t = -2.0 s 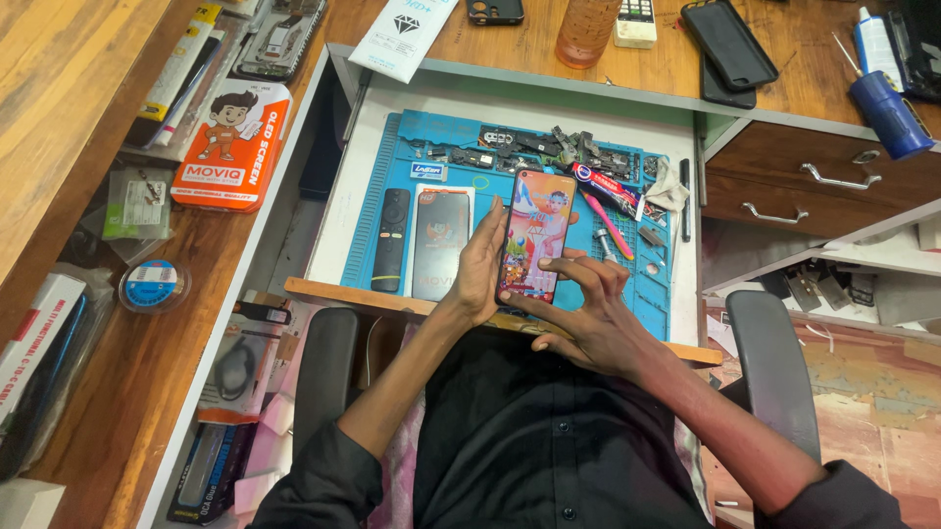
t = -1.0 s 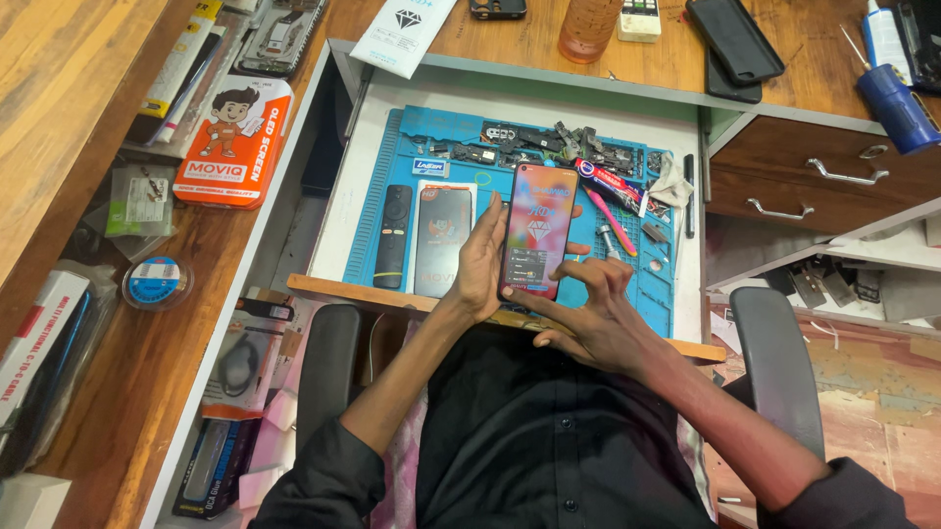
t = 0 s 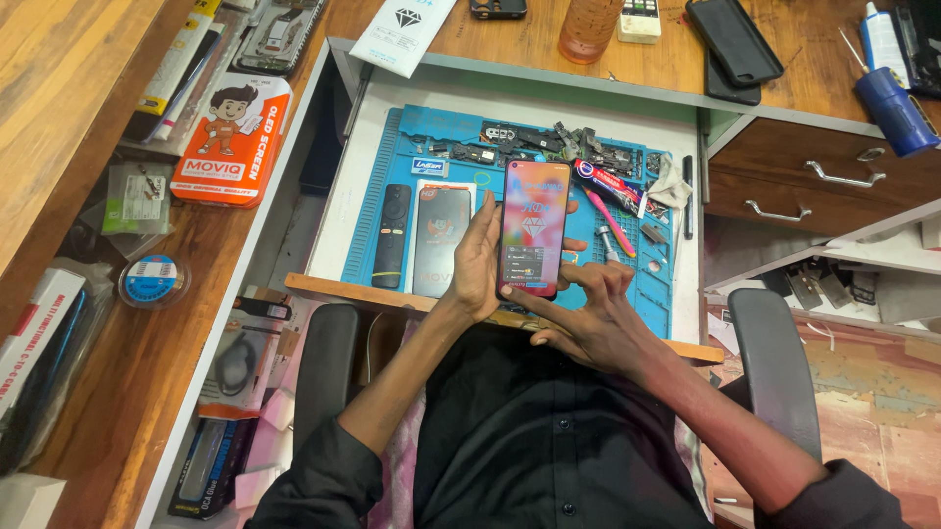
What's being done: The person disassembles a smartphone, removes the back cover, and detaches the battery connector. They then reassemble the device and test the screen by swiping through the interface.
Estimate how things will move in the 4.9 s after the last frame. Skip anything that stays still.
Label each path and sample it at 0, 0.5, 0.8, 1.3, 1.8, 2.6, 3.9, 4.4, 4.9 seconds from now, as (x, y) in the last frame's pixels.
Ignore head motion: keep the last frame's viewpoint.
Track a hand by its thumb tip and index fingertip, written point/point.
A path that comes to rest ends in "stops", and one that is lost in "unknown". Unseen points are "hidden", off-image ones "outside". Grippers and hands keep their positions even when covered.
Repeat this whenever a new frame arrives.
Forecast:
right hand: (529, 347)/(514, 300) (530, 344)/(513, 300) (529, 345)/(512, 300) (530, 344)/(513, 299) (531, 343)/(513, 299) (534, 339)/(517, 299) (550, 309)/(549, 271) (546, 318)/(538, 271) (567, 291)/(563, 250)

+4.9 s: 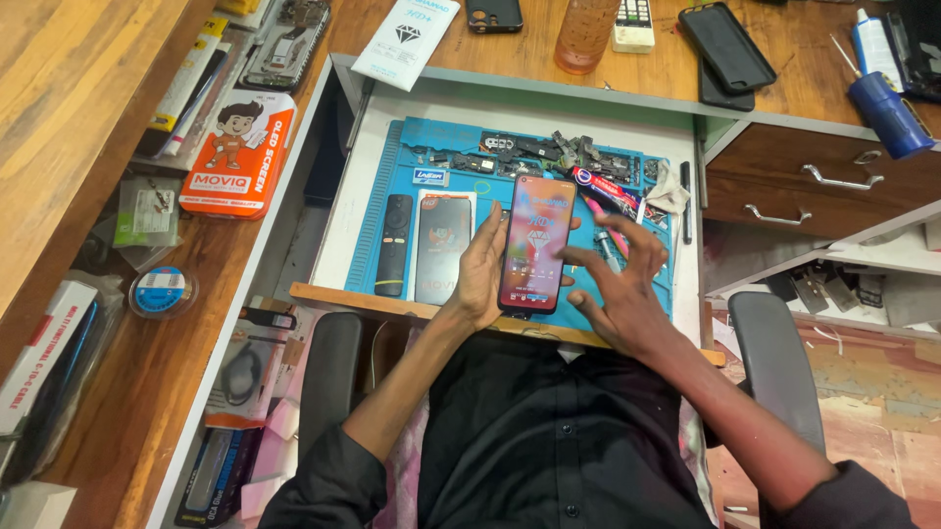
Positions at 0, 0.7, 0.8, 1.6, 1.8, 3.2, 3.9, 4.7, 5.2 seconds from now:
smartphone with colorful lit screen: (537, 244) (544, 255) (548, 257) (550, 265) stops
left hand: (492, 204)/(553, 199) (505, 214)/(561, 217) (507, 215)/(561, 220) (513, 220)/(570, 231) (516, 222)/(571, 231) (517, 219)/(575, 229) (511, 215)/(576, 228) (511, 220)/(563, 231) (512, 220)/(549, 219)
right hand: (564, 295)/(559, 254) (557, 297)/(555, 259) (560, 290)/(559, 245) (569, 281)/(568, 235) (570, 282)/(567, 231) (584, 273)/(576, 221) (589, 264)/(594, 225) (550, 306)/(546, 263) (552, 299)/(547, 255)

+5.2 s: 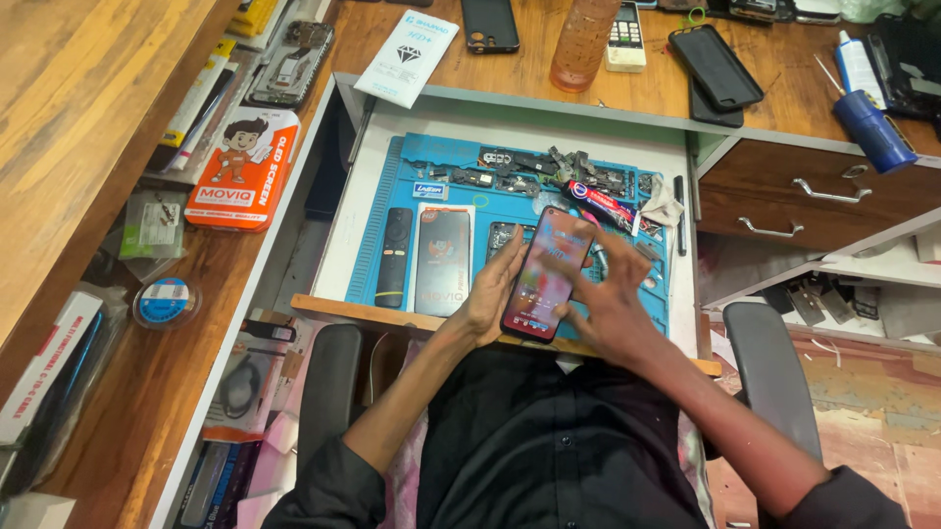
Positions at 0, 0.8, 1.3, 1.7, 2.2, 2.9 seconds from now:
left hand: (509, 231)/(545, 230) (506, 227)/(563, 240) (506, 228)/(560, 235) (505, 228)/(562, 236) (506, 228)/(564, 238) (497, 222)/(560, 232)
right hand: (548, 307)/(543, 264) (561, 299)/(554, 261) (564, 295)/(558, 255) (564, 297)/(553, 255) (551, 321)/(543, 286) (556, 308)/(555, 281)

